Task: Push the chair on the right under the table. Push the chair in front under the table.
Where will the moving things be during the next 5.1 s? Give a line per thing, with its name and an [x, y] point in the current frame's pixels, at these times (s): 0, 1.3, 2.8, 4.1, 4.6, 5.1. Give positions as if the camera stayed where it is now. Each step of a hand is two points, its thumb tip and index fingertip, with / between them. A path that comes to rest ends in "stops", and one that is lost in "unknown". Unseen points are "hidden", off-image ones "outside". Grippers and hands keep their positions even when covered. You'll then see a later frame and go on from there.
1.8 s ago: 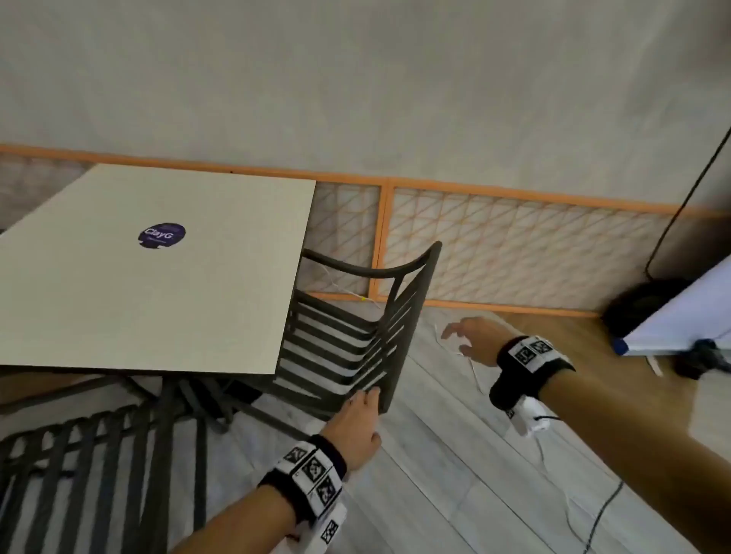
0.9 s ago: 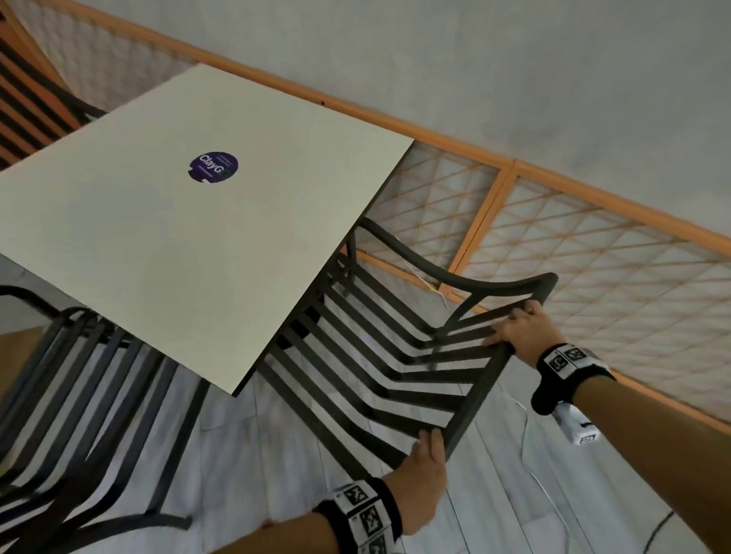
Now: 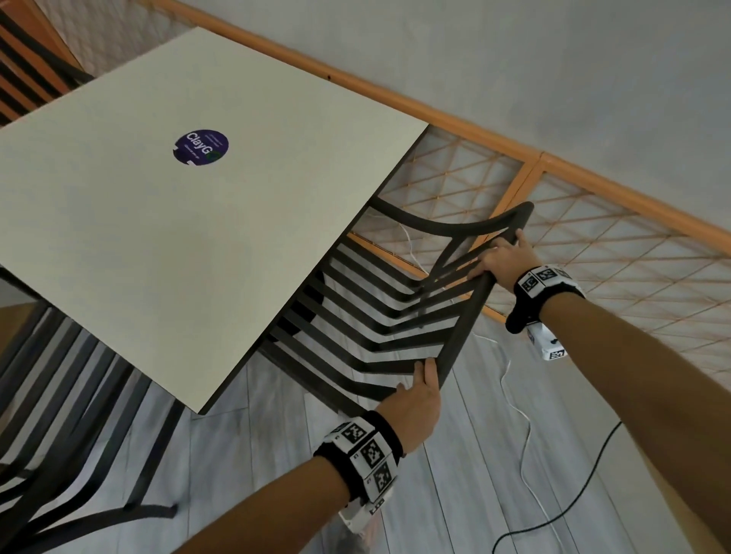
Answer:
dark slatted armchair: [386, 320] [319, 360] stops
dark slatted armchair: [63, 428] [63, 428] [18, 460] [78, 382] [194, 361] [194, 361]
left hand: [429, 398]/[425, 371] outside outside outside outside unknown
right hand: [484, 274]/[468, 275] outside outside outside outside unknown

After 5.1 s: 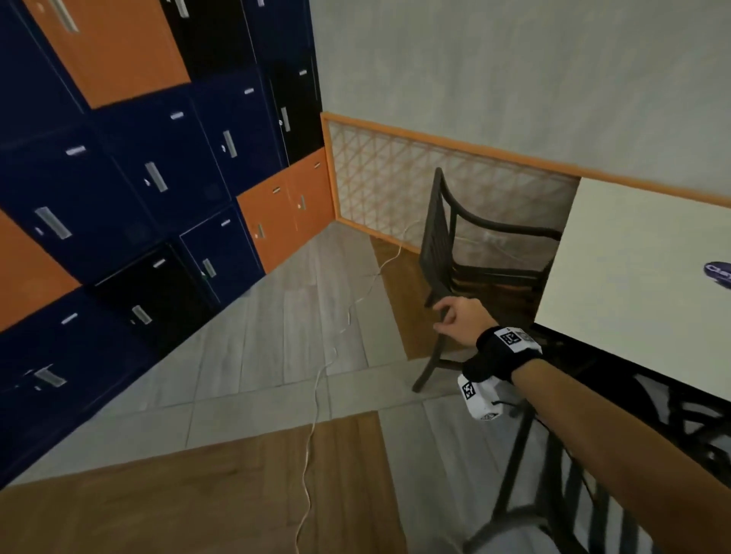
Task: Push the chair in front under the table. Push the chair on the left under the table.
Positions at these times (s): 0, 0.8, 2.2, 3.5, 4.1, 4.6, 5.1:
dark slatted armchair: [474, 274] hidden [479, 221] [498, 247] [500, 246] [498, 246] [497, 261]

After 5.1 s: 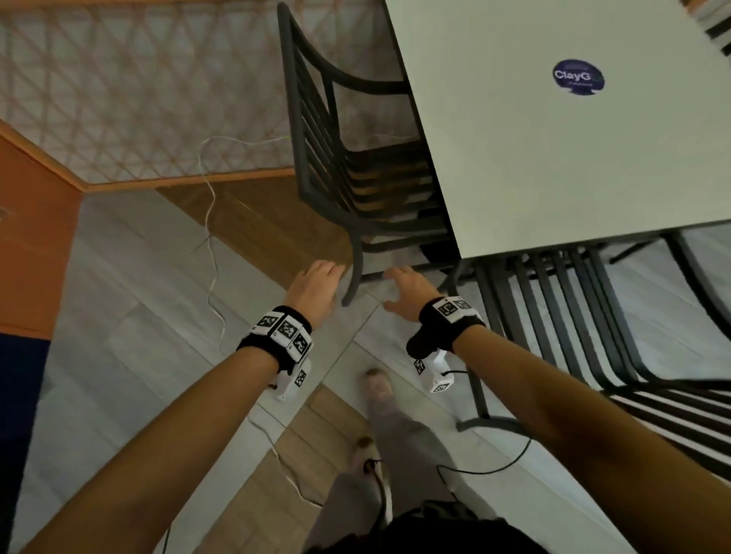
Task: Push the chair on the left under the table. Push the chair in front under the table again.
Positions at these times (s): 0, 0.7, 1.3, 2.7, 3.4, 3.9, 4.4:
dark slatted armchair: [577, 348] [577, 348] [578, 385] [568, 386] [536, 338] stops
left hand: [334, 295]/[342, 263] [487, 378]/[488, 356] [555, 384]/[515, 378] [541, 377]/[513, 355] [658, 415]/[644, 411] outside outside
right hand: [385, 303]/[386, 274] [604, 365]/[602, 362] [728, 330]/outside [730, 340]/[730, 336] outside outside outside

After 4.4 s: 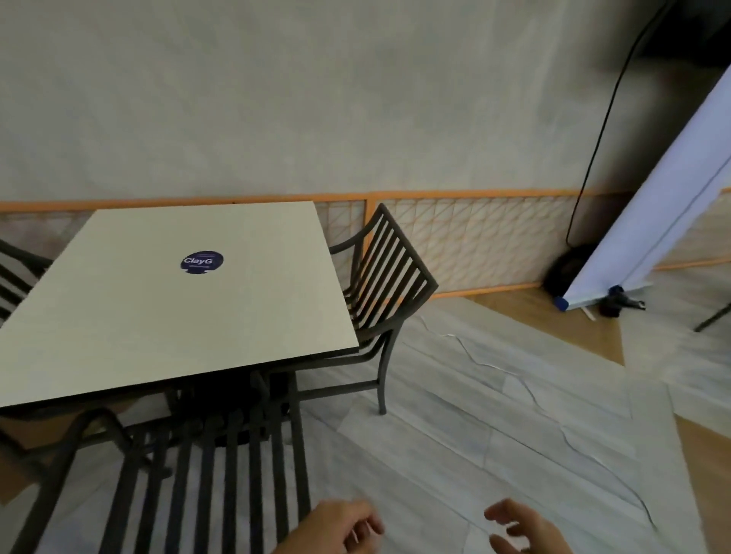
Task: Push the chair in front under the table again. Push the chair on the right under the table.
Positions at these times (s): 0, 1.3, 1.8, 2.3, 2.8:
dark slatted armchair: [368, 299] [372, 275] [372, 275] [376, 279] [378, 278]
left hand: [393, 529]/[395, 530] [386, 337]/[378, 316] [382, 333]/[382, 317] [383, 337]/[386, 324] [383, 346]/[384, 325]
right hand: [486, 545]/[479, 506] [420, 274]/[422, 253] [419, 268]/[420, 242] [424, 274]/[425, 249] [425, 275]/[427, 252]

